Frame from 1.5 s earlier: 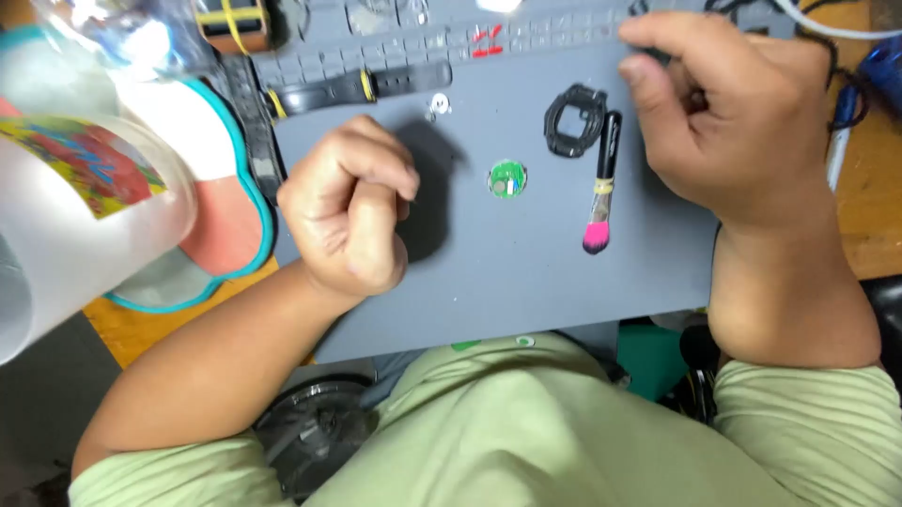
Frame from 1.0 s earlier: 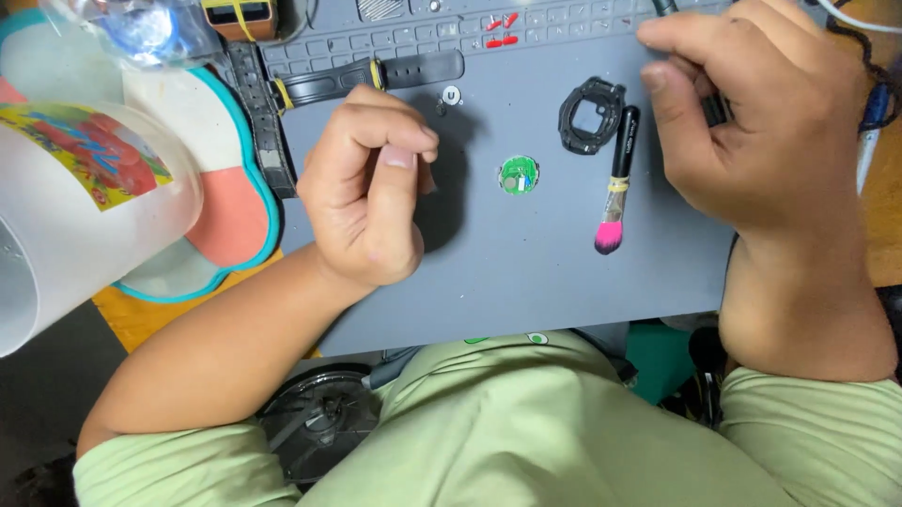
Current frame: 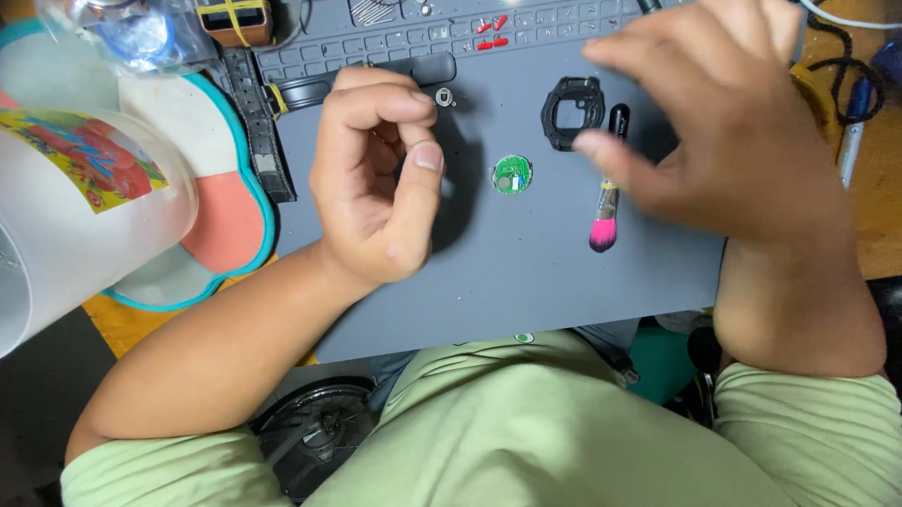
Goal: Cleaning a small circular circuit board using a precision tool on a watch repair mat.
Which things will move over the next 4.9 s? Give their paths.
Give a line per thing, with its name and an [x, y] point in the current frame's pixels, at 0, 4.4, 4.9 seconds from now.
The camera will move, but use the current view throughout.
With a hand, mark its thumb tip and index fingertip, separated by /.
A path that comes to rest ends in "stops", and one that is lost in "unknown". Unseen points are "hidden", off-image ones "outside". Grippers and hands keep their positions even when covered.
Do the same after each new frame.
dark gray precision screwdriver: [650, 6] outside outside
left hand: [422, 145]/[420, 113] [495, 204]/[511, 194] [498, 210]/[513, 182]
right hand: [580, 141]/[593, 55] outside outside

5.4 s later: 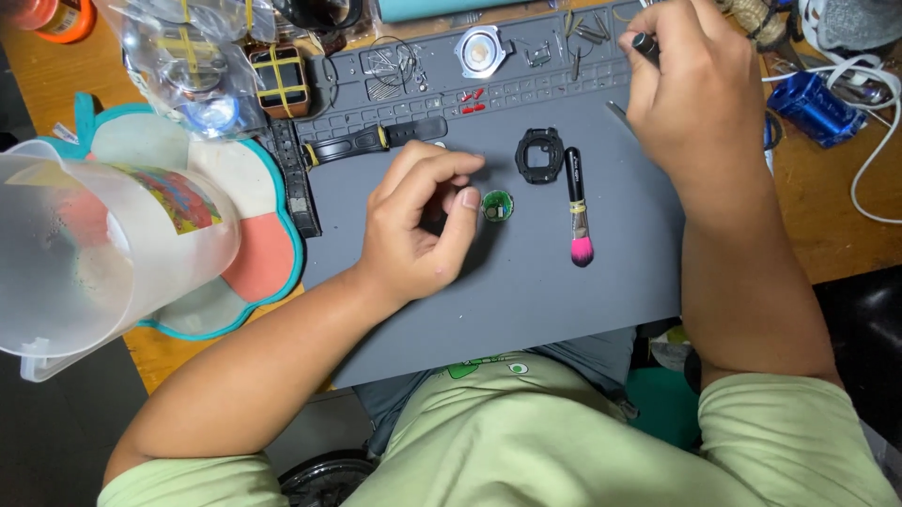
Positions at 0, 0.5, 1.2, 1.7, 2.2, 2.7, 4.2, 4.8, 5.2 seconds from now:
dark gray precision screwdriver: [645, 45] [598, 68] [553, 192] [624, 186] [647, 138] [618, 129] [661, 110] [606, 106] [600, 103]
small metal screwdriver bit: hidden hidden hidden [506, 173] [492, 152] [490, 151] [545, 92] [516, 107] [513, 106]
small round metal battery clip: [438, 144] [438, 144] [438, 144] [438, 144] [438, 144] [438, 144] [438, 144] [438, 144] [456, 150]
left hand: [468, 189]/[479, 168] [471, 188]/[483, 167] [483, 176]/[485, 151] [485, 176]/[490, 177] [470, 156]/[478, 158] [471, 156]/[478, 160] [460, 153]/[438, 146] [455, 158]/[440, 144] [451, 158]/[446, 150]
right hand: [637, 45]/[640, 40] [581, 64]/[577, 35] [568, 153]/[514, 139] [575, 168]/[554, 135] [739, 127]/[663, 87] [673, 109]/[629, 105] [642, 110]/[646, 88] [584, 100]/[585, 90] [577, 99]/[577, 90]

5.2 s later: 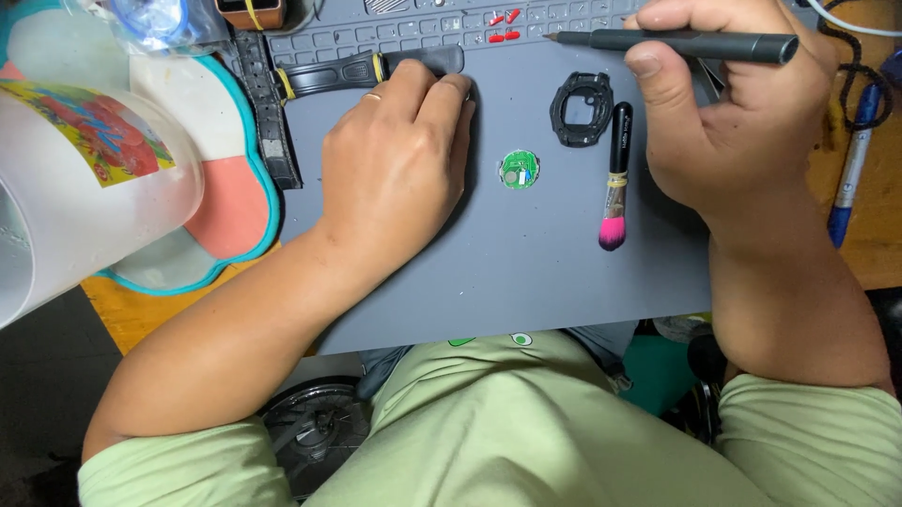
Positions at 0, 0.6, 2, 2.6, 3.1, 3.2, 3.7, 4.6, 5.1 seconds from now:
dark gray precision screwdriver: [679, 44] [710, 27] [683, 159] [676, 162] [674, 158] [678, 158] [693, 127] [681, 134] [685, 133]
small metal screwdriver bit: [552, 37] [565, 13] [517, 98] [510, 92] [509, 90] [512, 87] [552, 74] [542, 91] [555, 99]
small round metal battery clip: [472, 95] [502, 109] hidden [495, 98] [495, 98] [495, 98] [495, 98] [497, 124] [499, 138]
left hand: [459, 104]/[454, 91] [506, 111]/[496, 94] [478, 75]/[503, 100] [475, 68]/[501, 101] [467, 64]/[511, 75] [448, 52]/[497, 55] [495, 125]/[501, 83] [485, 123]/[486, 115] [491, 136]/[506, 124]
right hand: [647, 34]/[649, 20] [679, 22]/[679, 3] [666, 173]/[684, 138] [650, 180]/[672, 131] [636, 192]/[658, 128] [642, 185]/[663, 128] [684, 136]/[695, 106] [668, 184]/[676, 142] [647, 191]/[653, 156]

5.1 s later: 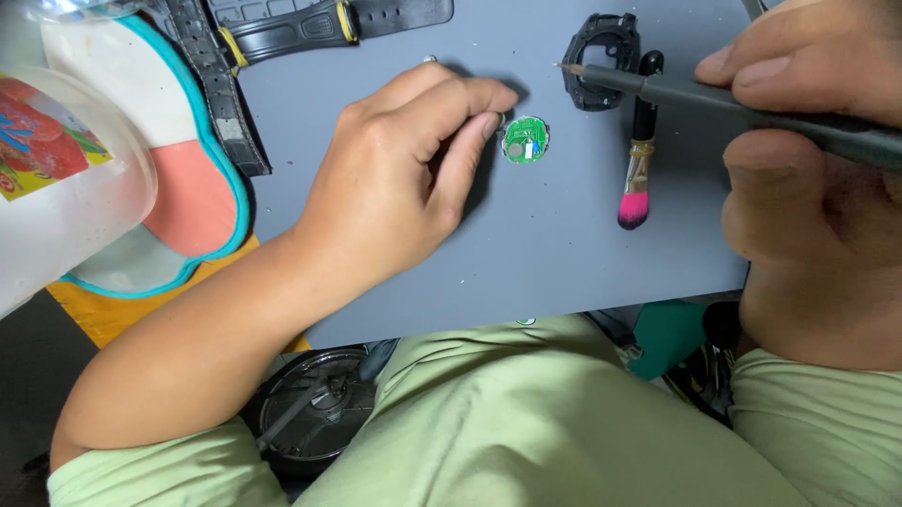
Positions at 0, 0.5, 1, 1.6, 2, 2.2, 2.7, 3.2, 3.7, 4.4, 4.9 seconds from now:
dark gray precision screwdriver: [747, 113] [726, 173] [722, 169] [680, 209] [664, 207] [658, 208] [653, 207] [647, 211] [639, 214] [611, 222] [581, 204]
small metal screwdriver bit: [572, 69] [544, 141] [545, 138] [526, 159] [523, 159] [521, 160] [519, 159] [518, 160] [515, 159] [510, 160] hidden
small round metal battery clip: [500, 123] [507, 142] [502, 148] [511, 149] hidden hidden hidden hidden hidden hidden hidden
left hand: [490, 119]/[509, 103] [504, 142]/[494, 151] [486, 139]/[486, 158] [495, 140]/[502, 154] [492, 143]/[501, 153] [494, 142]/[504, 154] [490, 146]/[497, 156] [491, 147]/[498, 159] [490, 147]/[495, 159] [498, 142]/[507, 137] [506, 142]/[508, 137]
right hand: [691, 190]/[699, 142] [659, 182]/[670, 139] [641, 204]/[645, 145] [605, 244]/[607, 179] [595, 246]/[593, 177] [593, 246]/[589, 177] [586, 252]/[586, 177] [577, 237]/[582, 176] [578, 251]/[578, 181] [543, 241]/[568, 174] [540, 243]/[602, 225]

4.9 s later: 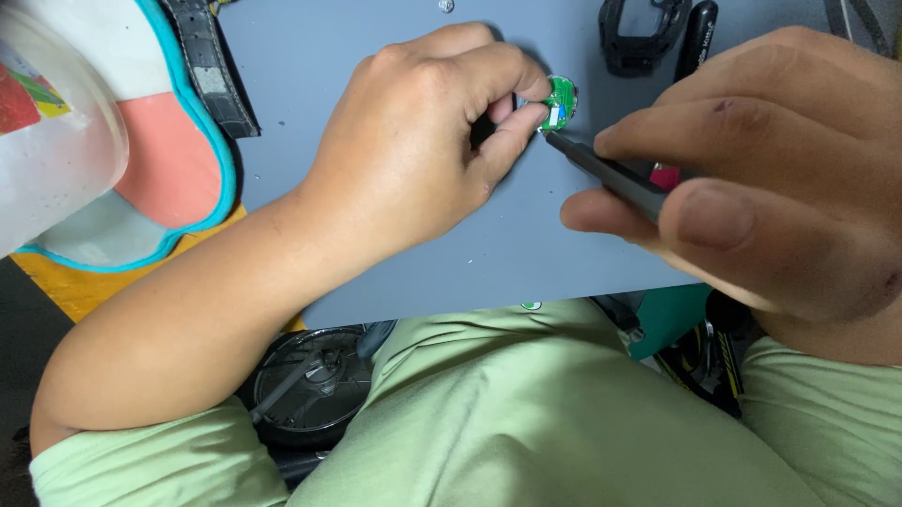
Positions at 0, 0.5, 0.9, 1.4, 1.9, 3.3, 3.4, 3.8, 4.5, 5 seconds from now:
dark gray precision screwdriver: [631, 187] [632, 193] [634, 185] [638, 188] [636, 200] [649, 215] [646, 236] [641, 222] [637, 228] [631, 219]
right hand: [569, 230]/[676, 217] [581, 238]/[654, 242] [599, 235]/[643, 244] [593, 243]/[653, 247] [595, 240]/[656, 248] [649, 237]/[629, 262] [658, 255]/[628, 284] [611, 246]/[627, 273] [611, 244]/[629, 287] [620, 259]/[625, 278]

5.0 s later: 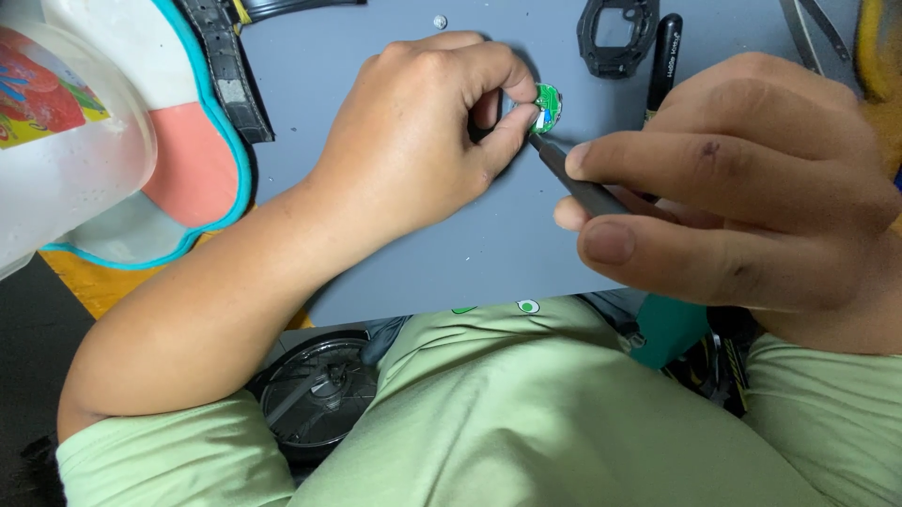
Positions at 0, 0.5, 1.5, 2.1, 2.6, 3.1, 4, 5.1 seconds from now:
dark gray precision screwdriver: [595, 199] [594, 197] [611, 163] [624, 183] [706, 91] [683, 104] [680, 109] [768, 54]
left hand: [520, 112]/[521, 110] [520, 110]/[521, 110] [520, 112]/[520, 109] [522, 113]/[519, 111] [503, 141]/[526, 72] [508, 130]/[523, 86] [517, 114]/[522, 89] [531, 156]/[548, 60]
right hand: [592, 239]/[586, 246] [583, 204]/[580, 247] [598, 185]/[632, 191] [604, 211]/[661, 152] [666, 116]/[739, 37] [651, 133]/[718, 56] [644, 141]/[721, 72] [748, 64]/[724, 42]

